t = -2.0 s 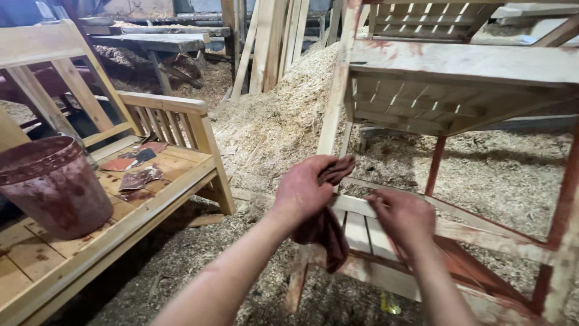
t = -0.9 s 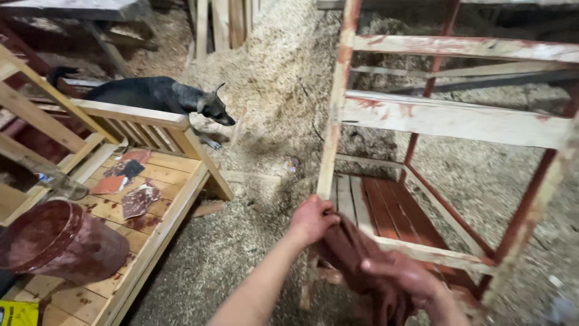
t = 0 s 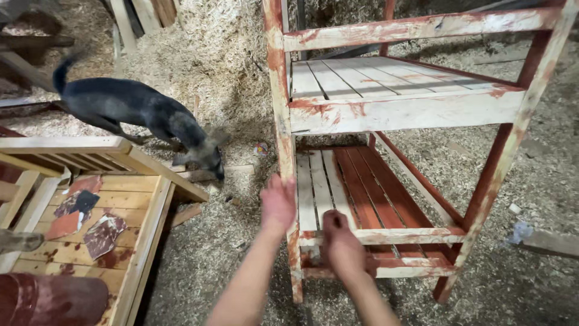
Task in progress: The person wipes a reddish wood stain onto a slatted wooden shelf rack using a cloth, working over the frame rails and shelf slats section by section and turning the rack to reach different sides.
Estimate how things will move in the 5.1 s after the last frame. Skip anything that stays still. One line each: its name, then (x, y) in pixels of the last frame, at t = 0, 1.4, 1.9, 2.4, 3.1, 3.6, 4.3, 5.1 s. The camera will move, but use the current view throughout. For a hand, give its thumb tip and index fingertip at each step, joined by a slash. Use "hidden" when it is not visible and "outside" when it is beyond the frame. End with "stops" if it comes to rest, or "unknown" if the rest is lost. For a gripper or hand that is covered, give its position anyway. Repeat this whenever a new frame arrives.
slatted wooden shelf rack: (403, 122) (397, 126) (390, 129) (385, 134) (392, 130) (393, 131) (387, 118) (392, 104)
reddish-brown stained cloth: (348, 249) (382, 264) (353, 246) (352, 245) (345, 243) (343, 241) (319, 238) (282, 207)
left hand: (291, 177)/(274, 170) (296, 178)/(291, 173) (295, 181)/(291, 180) (295, 181)/(292, 180) (294, 180)/(289, 176) (294, 182)/(292, 178) (292, 181)/(290, 179) (271, 122)/(269, 112)
right hand: (329, 235)/(327, 220) (392, 232)/(395, 214) (306, 248)/(305, 226) (307, 237)/(310, 236) (304, 243)/(314, 249) (321, 228)/(321, 225) (307, 218)/(301, 220) (306, 156)/(291, 157)

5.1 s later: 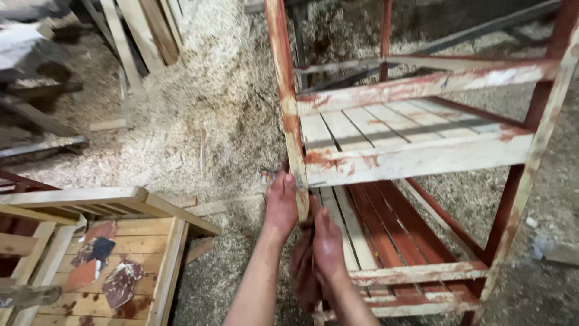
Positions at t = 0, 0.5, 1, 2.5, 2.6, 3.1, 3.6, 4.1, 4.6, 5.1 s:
slatted wooden shelf rack: (407, 154) (406, 141) (401, 133) (401, 136) (401, 126) (407, 100) (409, 111) stops
reddish-brown stained cloth: (306, 263) (304, 252) (303, 247) (315, 265) (313, 250) (323, 241) (372, 238) (408, 312) outside outside
left hand: (287, 175)/(284, 163) (293, 162)/(293, 165) (294, 162)/(293, 165) (296, 155)/(292, 149) (296, 153)/(290, 149) (305, 145)/(301, 155) (305, 191)/(277, 195) (372, 273)/(399, 276) (350, 317)/(379, 319) outside
right hand: (326, 210)/(310, 207) (314, 224)/(303, 223) (316, 182)/(302, 200) (327, 227)/(307, 226) (328, 214)/(303, 214) (367, 188)/(327, 200) (394, 194)/(358, 212) (423, 265)/(382, 269) (458, 299)/(405, 296) outside

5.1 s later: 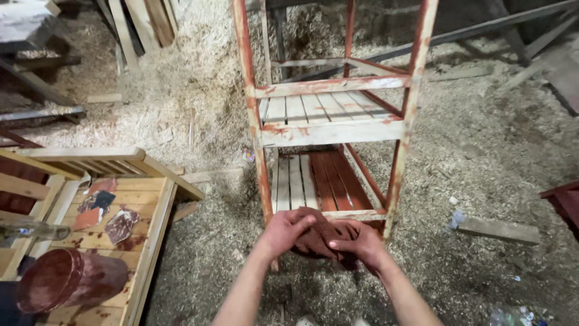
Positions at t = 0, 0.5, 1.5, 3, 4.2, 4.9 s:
reddish-brown stained cloth: (321, 237) (416, 228) (498, 280) (426, 262) (358, 303) (330, 273)
left hand: (314, 220)/(315, 218) (433, 245)/(423, 221) (423, 249)/(405, 227) (393, 264)/(351, 227) (335, 294)/(357, 277) (328, 262)/(318, 256)
right hand: (332, 244)/(331, 224) (391, 229)/(384, 219) (539, 222)/(497, 212) (485, 245)/(448, 239) (362, 300)/(371, 293) (378, 258)/(382, 257)

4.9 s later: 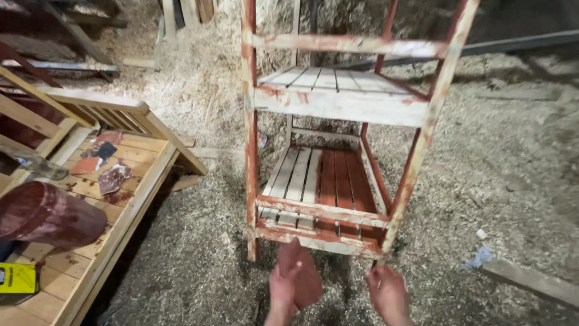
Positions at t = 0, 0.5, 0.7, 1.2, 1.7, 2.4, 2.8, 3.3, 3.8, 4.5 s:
slatted wooden shelf rack: (337, 109) (335, 125) (335, 128) (334, 130) (336, 129) (334, 133) (336, 135) (336, 131) (334, 131) (332, 148)
reddish-brown stained cloth: (301, 272) (272, 226) (321, 233) (269, 230) (283, 231) (271, 227) (364, 256) (279, 230) (367, 256) (272, 228)
left hand: (302, 257)/(293, 249) (281, 237)/(279, 218) (332, 223)/(327, 220) (278, 239)/(273, 226) (288, 239)/(294, 226) (271, 236)/(274, 223) (372, 249)/(376, 244) (282, 233)/(289, 224) (381, 257)/(375, 238) (269, 242)/(270, 219)
right hand: (365, 269)/(371, 269) (346, 218)/(349, 206) (348, 220)/(350, 211) (345, 223)/(351, 216) (347, 220)/(352, 212) (346, 220)/(354, 214) (347, 219)/(354, 211) (347, 219)/(352, 213) (353, 216)/(350, 211) (386, 249)/(390, 244)

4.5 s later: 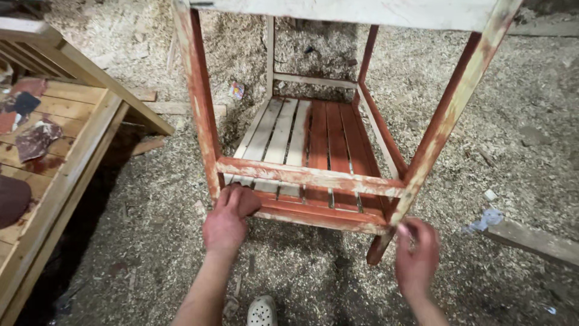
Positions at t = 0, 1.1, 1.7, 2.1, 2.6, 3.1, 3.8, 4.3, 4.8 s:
reddish-brown stained cloth: (242, 201) (232, 210) (348, 226) (253, 216) (311, 228) (261, 224) (204, 230) (336, 236) (265, 228)
left hand: (239, 220)/(240, 189) (234, 231)/(233, 202) (360, 236)/(346, 215) (269, 219)/(252, 204) (319, 229)/(297, 216) (272, 225)/(250, 215) (221, 228)/(197, 218) (359, 236)/(339, 221) (275, 229)/(248, 220)
right hand: (396, 226)/(402, 219) (389, 231)/(413, 233) (390, 231)/(413, 228) (389, 232)/(421, 228) (389, 229)/(416, 217) (387, 232)/(414, 229) (387, 239)/(413, 233) (389, 235)/(413, 218) (388, 239)/(416, 228)

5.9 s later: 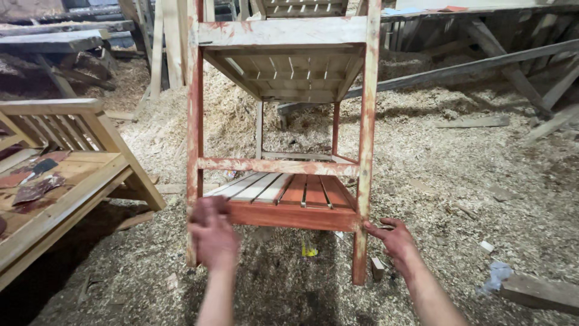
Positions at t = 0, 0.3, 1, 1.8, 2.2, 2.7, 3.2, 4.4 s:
reddish-brown stained cloth: (210, 211) (300, 218) (346, 227) (316, 215) (175, 210) (250, 220) (342, 229) (368, 275)
left hand: (226, 208)/(204, 198) (313, 221)/(290, 194) (357, 240)/(351, 207) (328, 221)/(328, 195) (185, 206)/(169, 189) (266, 224)/(246, 205) (353, 246)/(360, 217) (369, 239)/(373, 222)
right hand: (358, 220)/(379, 214) (360, 219)/(379, 214) (363, 218)/(377, 212) (361, 215)/(386, 209) (359, 215)/(383, 212) (358, 215)/(378, 213) (362, 219)/(374, 215) (403, 198)/(404, 205)

